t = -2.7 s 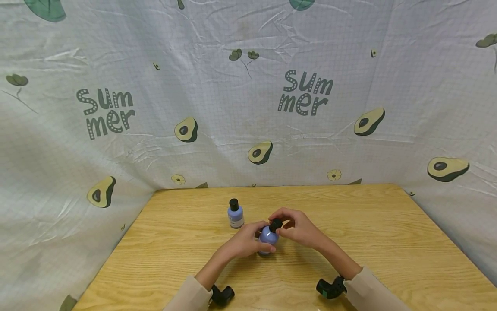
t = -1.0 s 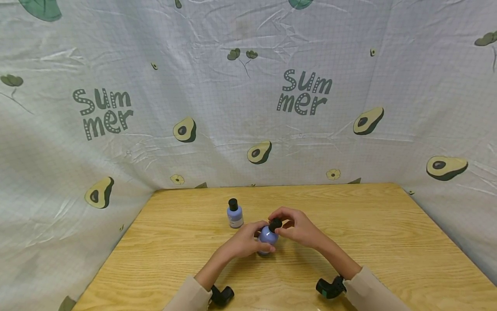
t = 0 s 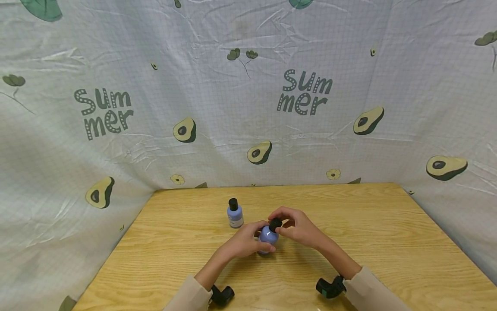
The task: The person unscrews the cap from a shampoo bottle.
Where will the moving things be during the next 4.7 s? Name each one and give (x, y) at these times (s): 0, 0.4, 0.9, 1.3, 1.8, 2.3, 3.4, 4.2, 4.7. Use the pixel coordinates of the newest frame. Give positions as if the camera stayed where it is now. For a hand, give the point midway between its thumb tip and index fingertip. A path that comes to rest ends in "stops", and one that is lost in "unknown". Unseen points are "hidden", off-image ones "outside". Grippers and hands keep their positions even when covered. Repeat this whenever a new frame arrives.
black bottle cap: (275, 225) (275, 224) (275, 224) (275, 223) (275, 223) (275, 223) (276, 223) (287, 211) (302, 204)
right hand: (268, 224) (267, 223) (268, 224) (268, 222) (268, 223) (268, 223) (268, 223) (281, 210) (295, 203)

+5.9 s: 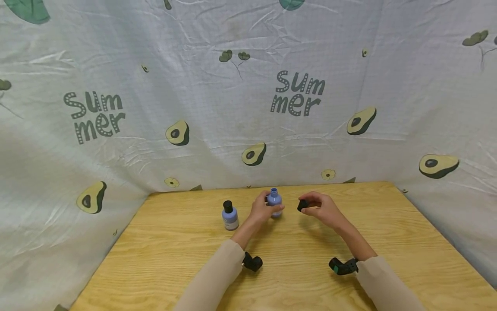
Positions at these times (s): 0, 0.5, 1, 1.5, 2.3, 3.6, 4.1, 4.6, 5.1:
blue shampoo bottle: (230, 219) (230, 219) (230, 219) (230, 219) (230, 219) (231, 218) (230, 218) (231, 219) (242, 224)
black bottle cap: (228, 206) (228, 206) (228, 206) (228, 206) hidden (228, 206) (228, 206) (229, 206) (243, 211)
left hand: (274, 198) (276, 199) (276, 201) (267, 208) (234, 201) (225, 209) (229, 213) (231, 215) (244, 220)

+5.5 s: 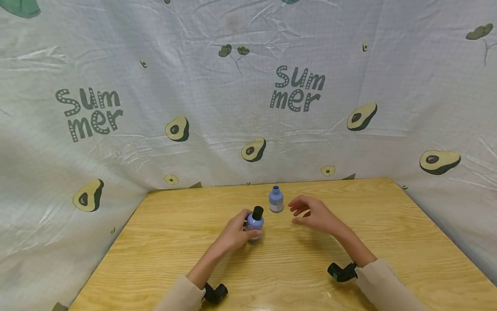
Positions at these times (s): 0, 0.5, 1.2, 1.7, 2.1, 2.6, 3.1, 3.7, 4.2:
blue shampoo bottle: (255, 226) (265, 230) (268, 234) (269, 234) (268, 233) (268, 231) (268, 232) (268, 237) (269, 238)
black bottle cap: (258, 213) (270, 218) (275, 223) (277, 223) (276, 221) (276, 219) (275, 221) (274, 224) (275, 226)
left hand: (256, 224) (266, 228) (270, 233) (272, 233) (271, 231) (272, 229) (272, 232) stops
right hand: (288, 213) (281, 217) (273, 219) (273, 220) (271, 220) (271, 217) (271, 218) (270, 223) (270, 224)

